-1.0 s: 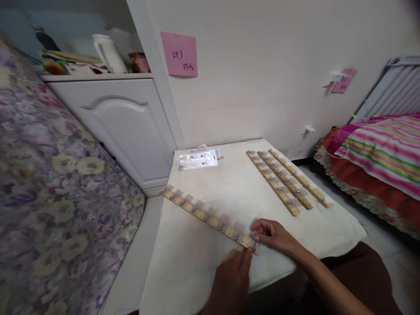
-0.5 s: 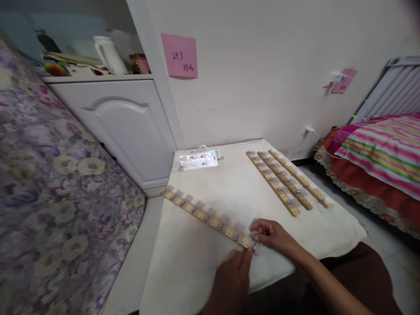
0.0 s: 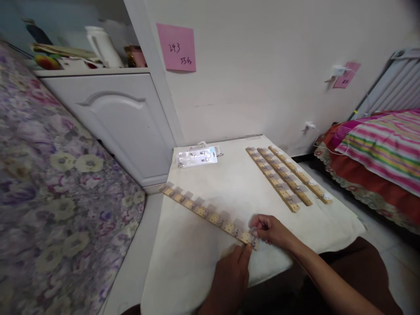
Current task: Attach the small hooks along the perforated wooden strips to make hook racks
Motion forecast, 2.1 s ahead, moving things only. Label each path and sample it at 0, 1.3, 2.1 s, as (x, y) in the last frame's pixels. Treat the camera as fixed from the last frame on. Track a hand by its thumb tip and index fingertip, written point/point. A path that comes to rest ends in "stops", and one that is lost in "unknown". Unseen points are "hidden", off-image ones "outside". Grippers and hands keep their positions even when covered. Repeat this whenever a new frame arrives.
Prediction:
perforated wooden strip with hooks: (207, 215) (196, 213) (198, 209)
left hand: (243, 265)/(253, 247) (195, 234)/(199, 230) (190, 233)/(193, 228)
right hand: (253, 234)/(254, 231) (208, 230)/(216, 216) (215, 221)/(218, 213)

